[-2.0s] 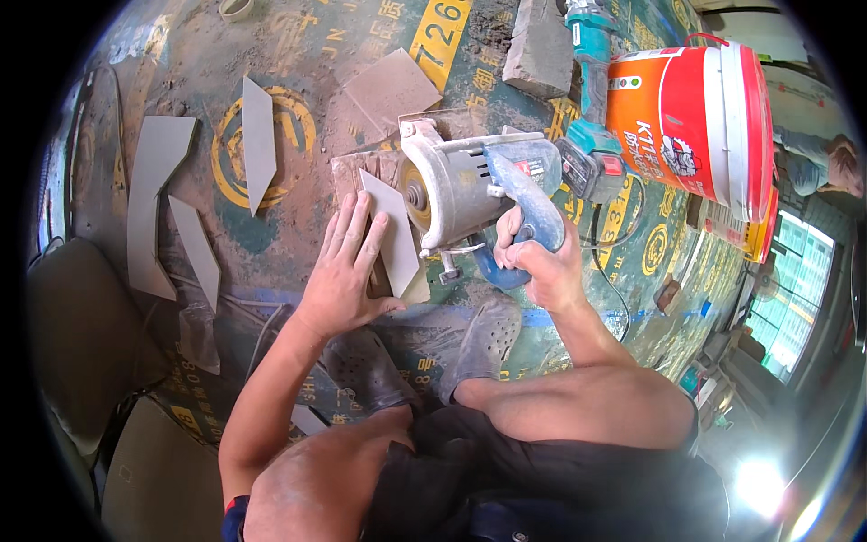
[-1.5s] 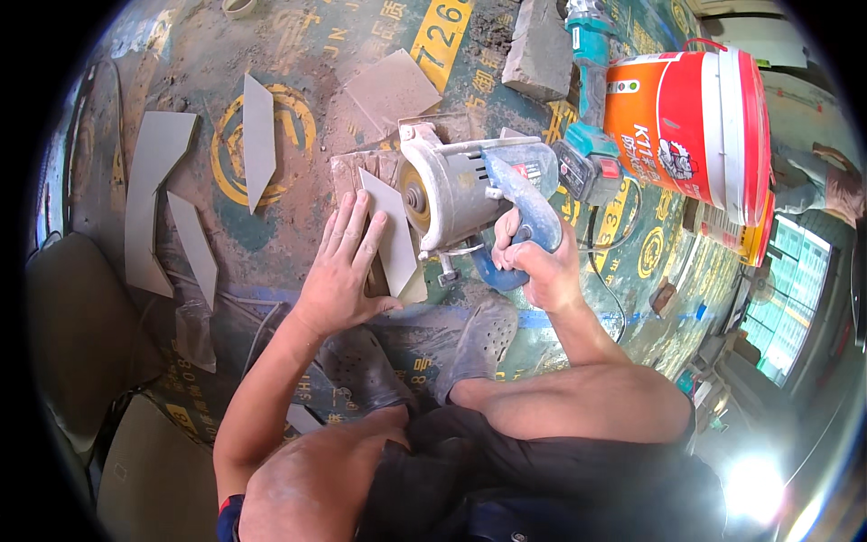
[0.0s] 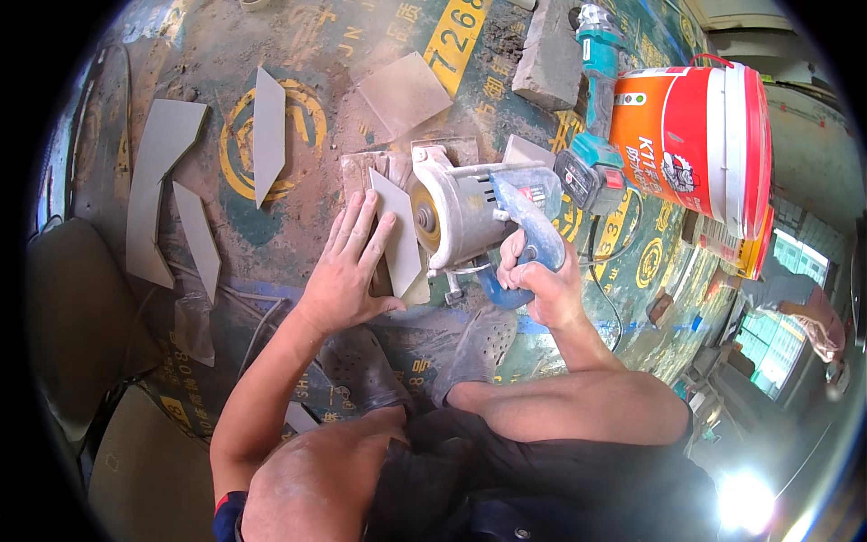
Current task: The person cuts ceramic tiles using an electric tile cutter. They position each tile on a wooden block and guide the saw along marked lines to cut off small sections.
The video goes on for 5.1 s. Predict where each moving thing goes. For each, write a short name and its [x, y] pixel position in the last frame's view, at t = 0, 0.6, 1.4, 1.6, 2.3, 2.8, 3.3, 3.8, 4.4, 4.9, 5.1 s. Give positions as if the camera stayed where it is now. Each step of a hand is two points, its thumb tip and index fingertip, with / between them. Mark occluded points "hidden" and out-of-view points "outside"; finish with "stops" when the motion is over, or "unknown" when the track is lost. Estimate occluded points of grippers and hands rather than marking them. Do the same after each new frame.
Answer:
electric tile cutter with blue handle: [485, 220] [487, 227] [486, 234] [485, 235] [484, 242] [485, 246] [512, 271] [571, 300] [592, 284] [598, 276] [595, 276]
narrow grey trapezoid tile: [398, 232] [399, 232] [399, 233] [400, 232] [400, 232] [398, 231] [401, 232] [392, 211] [361, 216] [395, 211] [387, 220]
left hand: [395, 308]/[394, 211] [396, 307]/[393, 212] [395, 307]/[394, 212] [396, 307]/[393, 212] [397, 304]/[393, 211] [399, 306]/[393, 213] [400, 305]/[390, 214] [411, 246]/[380, 218] [375, 255]/[353, 247] [406, 257]/[393, 248] [396, 258]/[366, 236]
right hand: [517, 273]/[517, 253] [518, 278]/[519, 262] [519, 285]/[520, 268] [520, 287]/[521, 270] [523, 293]/[523, 275] [521, 296]/[521, 278] [555, 309]/[553, 288] [611, 311]/[602, 297] [629, 290]/[614, 278] [632, 283]/[623, 278] [628, 282]/[618, 277]

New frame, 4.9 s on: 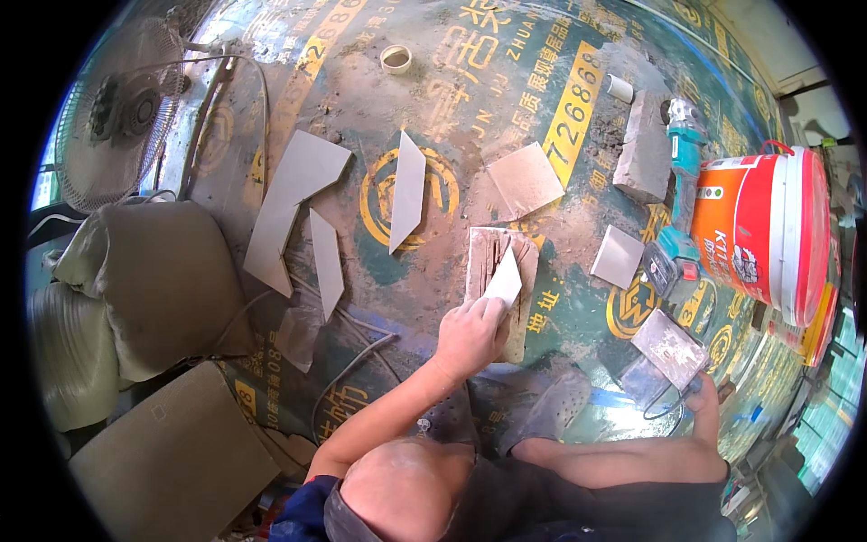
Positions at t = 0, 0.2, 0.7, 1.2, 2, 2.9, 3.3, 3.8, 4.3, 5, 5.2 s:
electric tile cutter with blue handle: [667, 358] [663, 357] [661, 356] [664, 353] [673, 353] [655, 371] [629, 373] [616, 368] [621, 323] [591, 246] [590, 241]
narrow grey trapezoid tile: [503, 280] [495, 287] [452, 288] [401, 176] [401, 193] stops
wider grey trapezoid tile: [371, 440] [371, 440] [371, 440] [371, 440] [365, 431] [526, 287] [524, 279] [510, 288] stops
left hand: [505, 320]/[495, 311] [497, 320]/[475, 297] [458, 319]/[434, 292] [422, 207]/[383, 186] [391, 443]/[362, 438] [490, 289]/[475, 269] [504, 329]/[491, 280] [484, 291]/[522, 279] [482, 329]/[499, 246] [481, 313]/[505, 254] [482, 313]/[507, 254]
right hand: [696, 366]/[688, 361] [692, 365]/[684, 359] [693, 364]/[681, 356] [697, 363]/[689, 360] [704, 358]/[697, 356] [685, 382]/[678, 369] [672, 381]/[660, 370] [666, 380]/[652, 359] [646, 379]/[645, 359] [611, 305]/[616, 285] [612, 296]/[615, 279]

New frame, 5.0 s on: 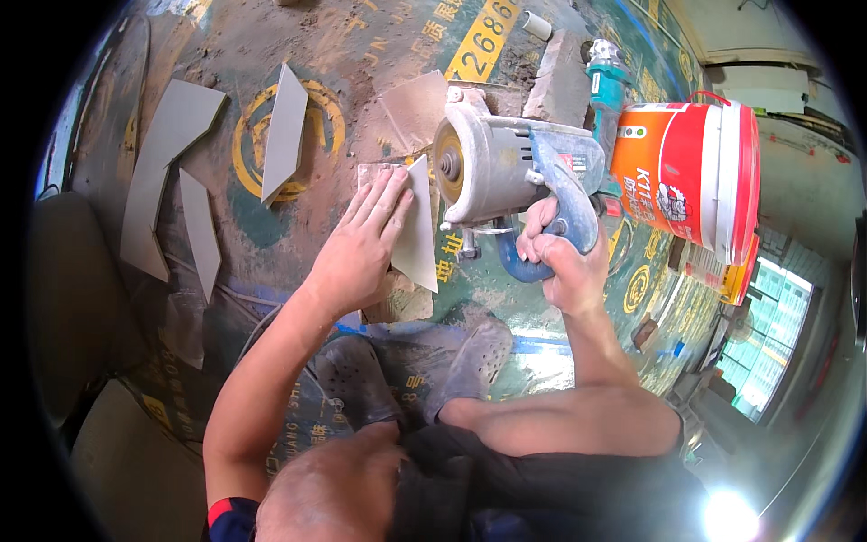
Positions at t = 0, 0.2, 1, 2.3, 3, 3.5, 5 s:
electric tile cutter with blue handle: [515, 173] [514, 167] [505, 167] [510, 164] [507, 162] [505, 161] [498, 160]

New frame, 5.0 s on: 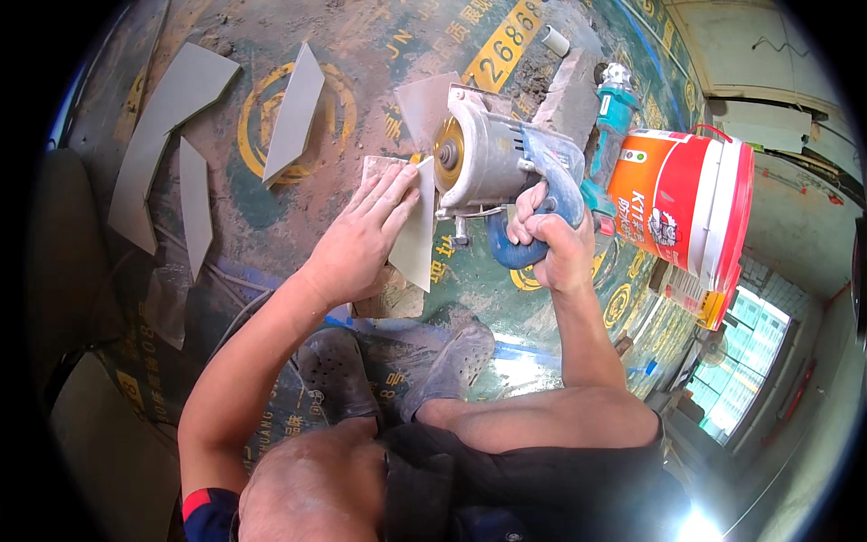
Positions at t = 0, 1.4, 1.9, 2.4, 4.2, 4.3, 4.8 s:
electric tile cutter with blue handle: [505, 169] hidden [500, 187] [500, 196] [499, 205] [498, 206] [496, 212]

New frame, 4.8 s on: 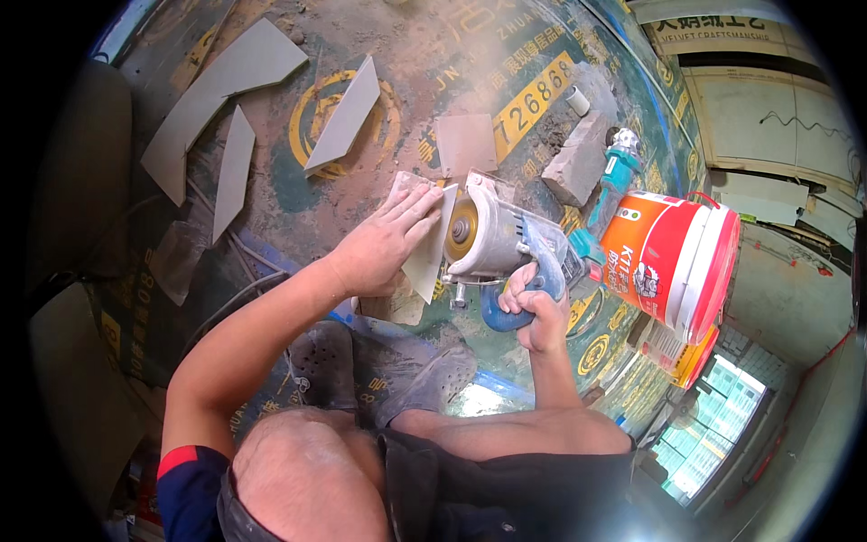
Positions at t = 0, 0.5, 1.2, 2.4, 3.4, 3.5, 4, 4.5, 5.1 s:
electric tile cutter with blue handle: [504, 243] [503, 247] [503, 256] [499, 269] [495, 278] [494, 278] [492, 283] [491, 287] [488, 295]
left hand: [393, 265]/[436, 213] [393, 265]/[433, 215] [396, 270]/[430, 218] [399, 273]/[431, 217] [402, 277]/[427, 218] stops
right hand: [526, 299]/[527, 279] [527, 303]/[529, 285] [524, 309]/[527, 291] [522, 321]/[524, 302] [518, 331]/[520, 313] [518, 333]/[520, 314] [517, 338]/[518, 317] [515, 340]/[517, 319] unknown

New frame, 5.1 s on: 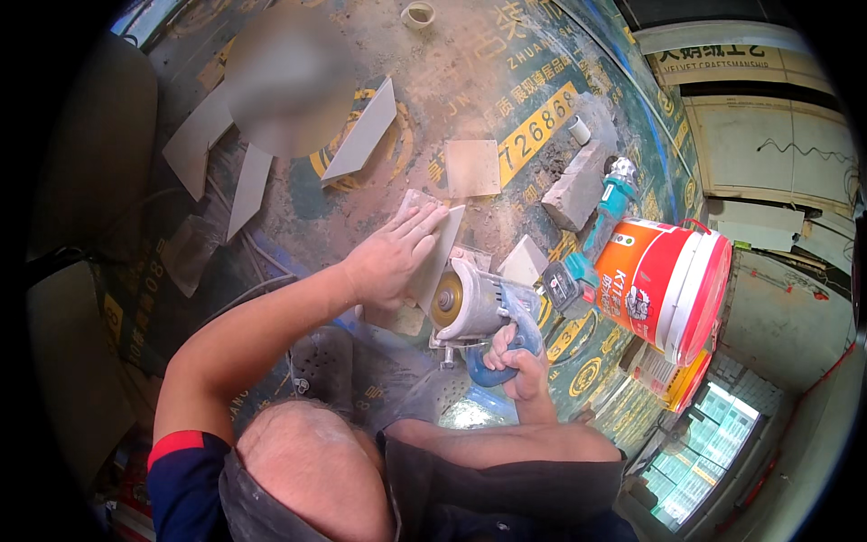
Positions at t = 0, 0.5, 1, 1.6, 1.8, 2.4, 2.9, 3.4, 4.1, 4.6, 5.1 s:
electric tile cutter with blue handle: [485, 311] [482, 316] [514, 350] [536, 368] [535, 367] [536, 362] [530, 359] [529, 360] [537, 365] [516, 363] [510, 332]
narrow grey trapezoid tile: [363, 130] [363, 130] [363, 130] [363, 130] [363, 130] [363, 130] [363, 130] [347, 126] [401, 210] [412, 249] [410, 244]
wider grey trapezoid tile: [432, 262] [431, 263] [450, 237] [432, 231] [418, 222] [266, 233] [297, 224] [282, 252] stops
left hand: [405, 291]/[429, 239] [406, 297]/[432, 237] [443, 283]/[430, 230] [405, 256]/[395, 236] [398, 248]/[391, 231] [261, 272]/[259, 215] [303, 222]/[293, 203] [345, 154]/[329, 134] [395, 250]/[385, 202] [409, 301]/[407, 259] [384, 302]/[387, 274]

